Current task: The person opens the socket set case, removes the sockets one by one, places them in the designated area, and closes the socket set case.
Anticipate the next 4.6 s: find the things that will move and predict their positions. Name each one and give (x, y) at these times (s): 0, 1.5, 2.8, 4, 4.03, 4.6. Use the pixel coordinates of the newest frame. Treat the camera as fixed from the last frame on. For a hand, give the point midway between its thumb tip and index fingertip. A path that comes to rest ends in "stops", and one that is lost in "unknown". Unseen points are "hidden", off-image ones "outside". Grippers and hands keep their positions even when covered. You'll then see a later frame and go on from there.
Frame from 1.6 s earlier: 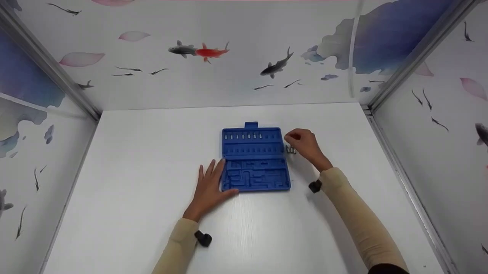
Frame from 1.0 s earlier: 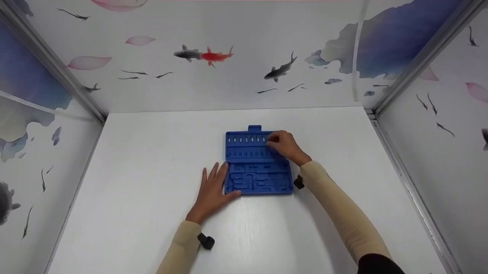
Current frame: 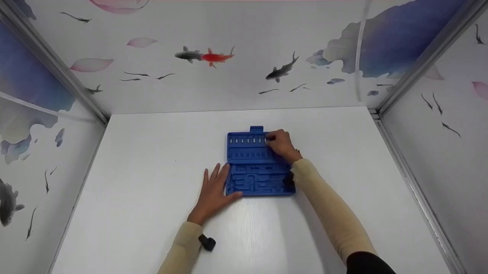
small metal bit socket: (266, 140) (280, 140) (309, 154) stops
right hand: (270, 140) (283, 143) (313, 158) (310, 153) (310, 152) (289, 151)

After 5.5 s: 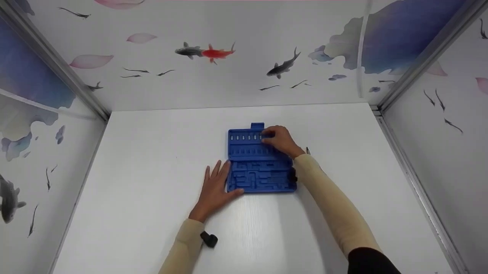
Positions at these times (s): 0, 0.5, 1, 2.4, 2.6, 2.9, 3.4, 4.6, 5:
small metal bit socket: (261, 137) (261, 137) (261, 137) (262, 136) (262, 136) (261, 137) (257, 136) (292, 137) (308, 140)
right hand: (265, 138) (266, 137) (265, 137) (265, 138) (265, 138) (266, 138) (262, 138) (297, 141) (311, 146)

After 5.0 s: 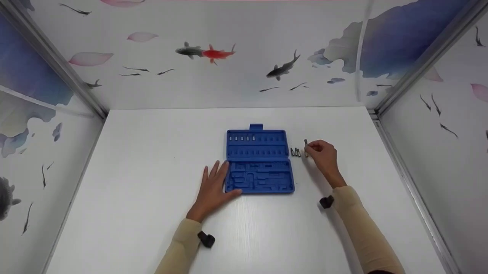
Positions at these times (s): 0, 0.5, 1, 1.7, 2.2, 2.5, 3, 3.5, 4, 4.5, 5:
small metal bit socket: (306, 142) (315, 149) (313, 151) stops
right hand: (309, 148) (318, 153) (318, 156) (313, 149) (291, 149) (278, 148) (263, 143) (258, 140) stops

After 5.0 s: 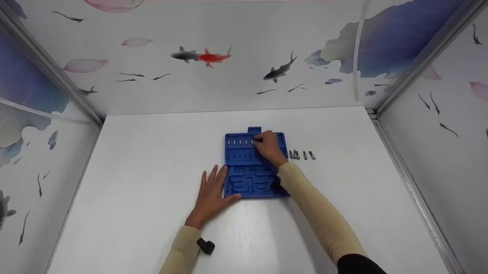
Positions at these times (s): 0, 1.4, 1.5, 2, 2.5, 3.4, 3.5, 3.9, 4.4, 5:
small metal bit socket: (252, 142) (252, 141) (252, 141) (252, 141) (269, 139) (317, 153) stops
right hand: (257, 140) (257, 141) (257, 142) (256, 141) (272, 141) (318, 155) (320, 156) stops

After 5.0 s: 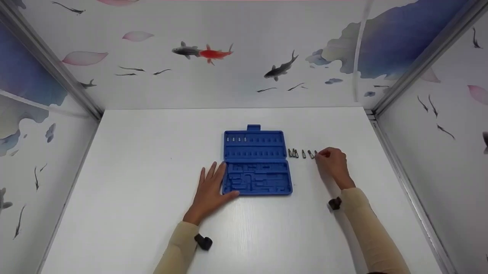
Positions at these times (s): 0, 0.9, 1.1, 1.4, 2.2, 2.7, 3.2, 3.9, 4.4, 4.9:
right hand: (321, 156) (286, 151) (278, 150) (267, 149) (252, 143) (251, 141) stops

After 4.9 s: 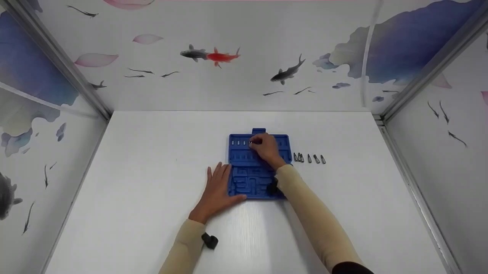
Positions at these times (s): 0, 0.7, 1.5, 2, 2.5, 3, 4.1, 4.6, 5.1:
small metal bit socket: (250, 143) (262, 141) (293, 164) (300, 169) (298, 165) (297, 167) hidden hidden hidden
right hand: (254, 144) (265, 142) (295, 168) (303, 172) (302, 170) (302, 164) (263, 153) (253, 148) (249, 144)

